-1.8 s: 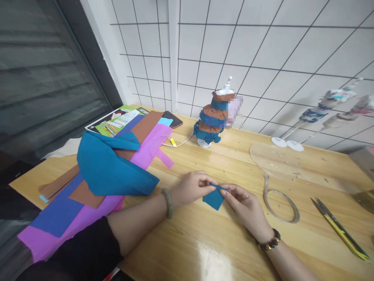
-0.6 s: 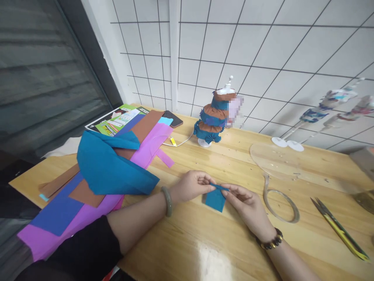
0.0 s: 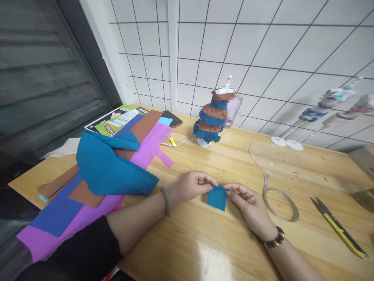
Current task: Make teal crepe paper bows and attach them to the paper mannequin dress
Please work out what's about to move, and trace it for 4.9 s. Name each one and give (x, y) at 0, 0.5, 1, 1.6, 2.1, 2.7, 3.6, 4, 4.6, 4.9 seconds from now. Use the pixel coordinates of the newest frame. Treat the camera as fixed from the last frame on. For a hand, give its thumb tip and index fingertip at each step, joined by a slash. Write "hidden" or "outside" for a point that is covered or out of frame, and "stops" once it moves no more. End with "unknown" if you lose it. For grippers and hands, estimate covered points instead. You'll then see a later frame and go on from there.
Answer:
right hand: (226, 191)/(223, 189) (226, 192)/(221, 190) (219, 196)/(219, 189) (220, 192)/(219, 187) (223, 192)/(220, 189) (223, 191)/(220, 188) (227, 190)/(225, 190) (228, 192)/(224, 192) (222, 191)/(225, 191) (224, 190)/(224, 191)

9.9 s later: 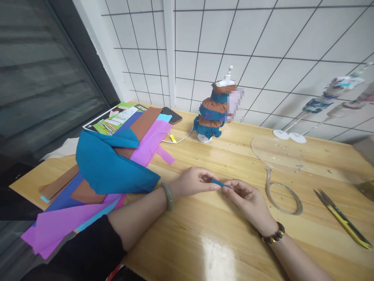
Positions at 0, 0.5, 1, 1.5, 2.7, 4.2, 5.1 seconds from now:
left hand: (220, 188)/(220, 183) (217, 188)/(220, 185) (218, 188)/(220, 181) (217, 184)/(219, 178) (218, 187)/(221, 187) (220, 185)/(218, 186) (221, 183)/(213, 178)
right hand: (224, 189)/(222, 188) (220, 191)/(217, 185) (221, 191)/(217, 189) (224, 190)/(220, 192) (225, 190)/(221, 179) (227, 186)/(225, 187) (230, 184)/(231, 179)

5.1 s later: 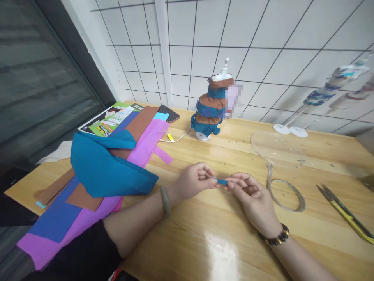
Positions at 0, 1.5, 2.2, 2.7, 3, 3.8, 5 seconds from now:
left hand: (221, 182)/(212, 177) (218, 188)/(224, 181) (224, 190)/(223, 177) (224, 191)/(223, 176) (222, 187)/(222, 172) (224, 191)/(225, 176) (220, 186)/(222, 172)
right hand: (229, 183)/(231, 177) (225, 191)/(225, 180) (224, 193)/(222, 180) (225, 193)/(222, 180) (226, 191)/(224, 179) (226, 192)/(224, 179) (227, 190)/(227, 176)

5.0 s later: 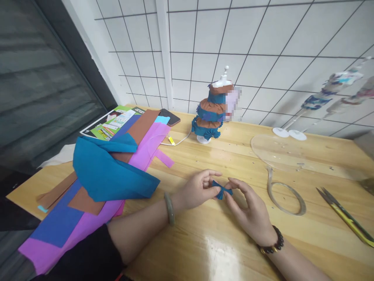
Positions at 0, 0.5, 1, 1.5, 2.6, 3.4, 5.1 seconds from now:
small teal crepe paper piece: (222, 190) (223, 189) (220, 191) (218, 187) (218, 187) (218, 186) (221, 180)
left hand: (222, 189)/(223, 176) (220, 195)/(230, 180) (217, 194)/(228, 179) (213, 189)/(221, 169) (215, 190)/(224, 168) (213, 188)/(222, 165) (219, 183)/(206, 155)
right hand: (228, 194)/(228, 179) (227, 194)/(229, 176) (224, 196)/(226, 175) (225, 195)/(233, 173) (227, 195)/(237, 170) (228, 191)/(234, 170) unknown

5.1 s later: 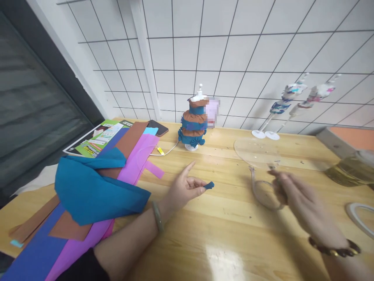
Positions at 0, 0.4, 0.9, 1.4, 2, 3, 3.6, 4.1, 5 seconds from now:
small teal crepe paper piece: (209, 186) (210, 189) (212, 194) (213, 192) (211, 198) (216, 199) (219, 194) (212, 194) (212, 198)
yellow thread snips: hidden (227, 197) (226, 197) (233, 191) (235, 189) (235, 189) (235, 189) (235, 189) (225, 198)
left hand: (207, 189)/(193, 163) (208, 192)/(197, 165) (211, 196)/(202, 169) (209, 194)/(202, 169) (206, 199)/(216, 180) (203, 199)/(212, 175) (214, 201)/(211, 177) (217, 201)/(212, 197) (213, 202)/(216, 195)

